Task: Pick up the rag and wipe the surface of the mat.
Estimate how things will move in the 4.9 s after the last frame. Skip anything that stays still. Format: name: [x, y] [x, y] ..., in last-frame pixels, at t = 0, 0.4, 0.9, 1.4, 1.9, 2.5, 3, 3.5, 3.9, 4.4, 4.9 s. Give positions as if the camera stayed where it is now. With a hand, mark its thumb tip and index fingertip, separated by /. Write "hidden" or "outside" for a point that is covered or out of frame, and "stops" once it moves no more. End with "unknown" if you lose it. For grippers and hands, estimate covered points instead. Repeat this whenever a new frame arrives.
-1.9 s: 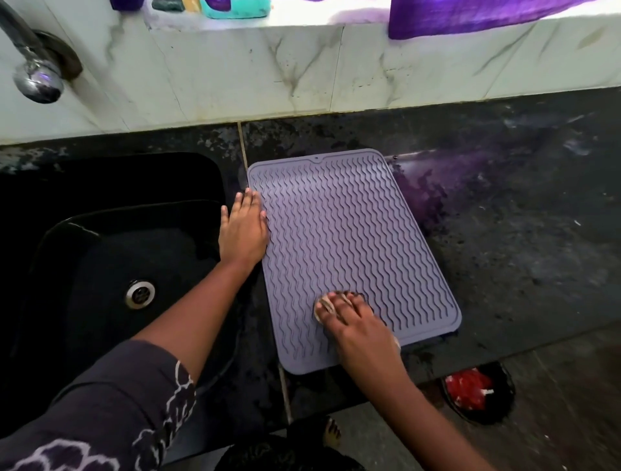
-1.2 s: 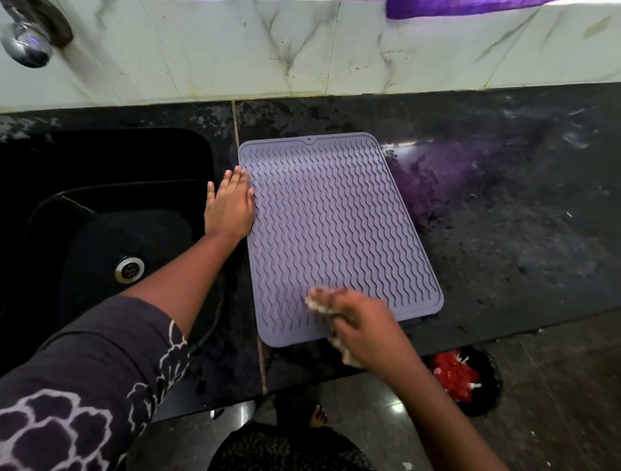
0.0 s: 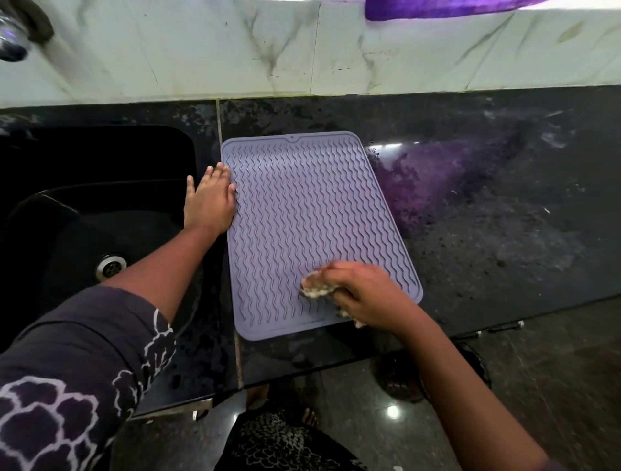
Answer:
beige checked rag: [322, 290] [331, 312] [264, 180] [227, 145] [231, 171] [228, 155] [226, 157] [227, 174] [243, 227] [237, 250] [234, 231]
left hand: [229, 183]/[223, 164] [229, 183]/[224, 164] [216, 173]/[221, 159] [217, 165]/[219, 147] [213, 163]/[218, 146] [208, 163]/[218, 147] [205, 159]/[218, 147] [208, 162]/[219, 142] [218, 159]/[221, 143] [223, 166]/[219, 142] [229, 189]/[228, 163]
right hand: [331, 289]/[312, 282] [337, 306]/[309, 297] [262, 153]/[253, 140] [222, 154]/[227, 133] [227, 180]/[230, 157] [232, 159]/[227, 146] [227, 166]/[221, 152] [227, 181]/[222, 169] [235, 204]/[226, 202] [241, 245]/[229, 234] [239, 246]/[228, 213]

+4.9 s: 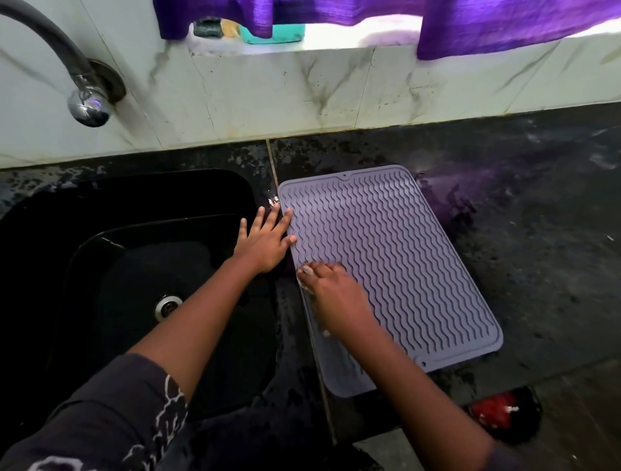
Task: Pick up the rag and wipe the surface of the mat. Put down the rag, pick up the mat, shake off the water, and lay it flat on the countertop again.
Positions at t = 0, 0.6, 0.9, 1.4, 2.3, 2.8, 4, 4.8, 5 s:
beige checked rag: [308, 279] [318, 304] [325, 316] [339, 371] [360, 384] [351, 279] [380, 270] [480, 184] [471, 196]
left hand: [293, 232]/[289, 206] [299, 249]/[289, 220] [303, 254]/[289, 219] [311, 268]/[302, 235] [317, 287]/[310, 257] [317, 278]/[308, 253] [389, 237]/[392, 247] [483, 155]/[479, 149] [470, 173]/[454, 156]
right hand: [314, 294]/[301, 261] [326, 322]/[311, 288] [332, 324]/[311, 304] [343, 368]/[323, 345] [363, 418]/[351, 378] [358, 286]/[345, 269] [368, 283]/[395, 217] [485, 179]/[492, 182] [487, 189]/[510, 176]

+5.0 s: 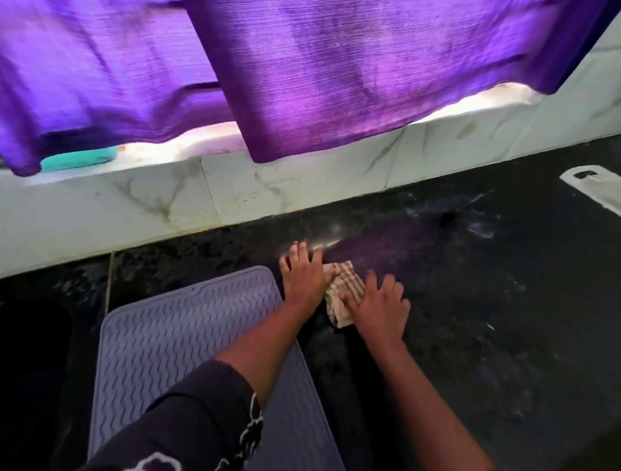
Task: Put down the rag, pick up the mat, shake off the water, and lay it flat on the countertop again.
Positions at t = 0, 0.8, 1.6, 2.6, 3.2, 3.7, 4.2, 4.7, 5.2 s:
grey-purple ribbed silicone mat: [213, 398] [221, 406] outside hidden [176, 439] [200, 397] [200, 407] [201, 445] [220, 415]
left hand: [335, 268]/[321, 248] [156, 318]/[140, 296] outside unknown
right hand: [345, 291]/[372, 271] [239, 289]/[241, 262] outside [37, 124]/[77, 114] [225, 243]/[232, 228] [276, 384]/[283, 350] [309, 466]/[318, 464] outside [225, 361]/[247, 314]

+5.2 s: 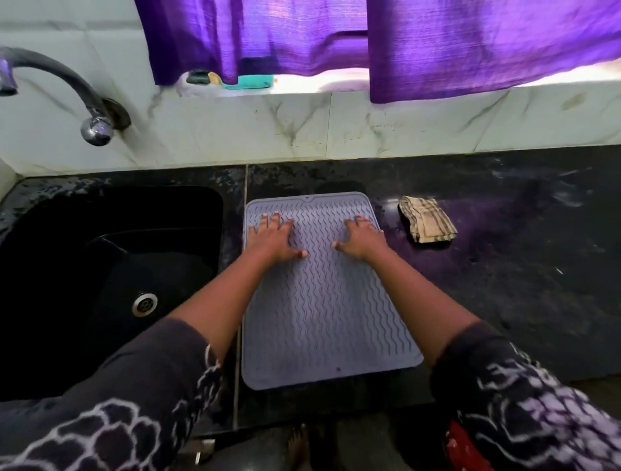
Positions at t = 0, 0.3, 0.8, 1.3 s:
left hand: [309, 252]/[289, 215] [307, 251]/[282, 208] [323, 359]/[295, 305] [324, 368]/[296, 311]
right hand: [332, 243]/[348, 218] [329, 230]/[344, 202] [350, 349]/[367, 306] [351, 350]/[366, 311]

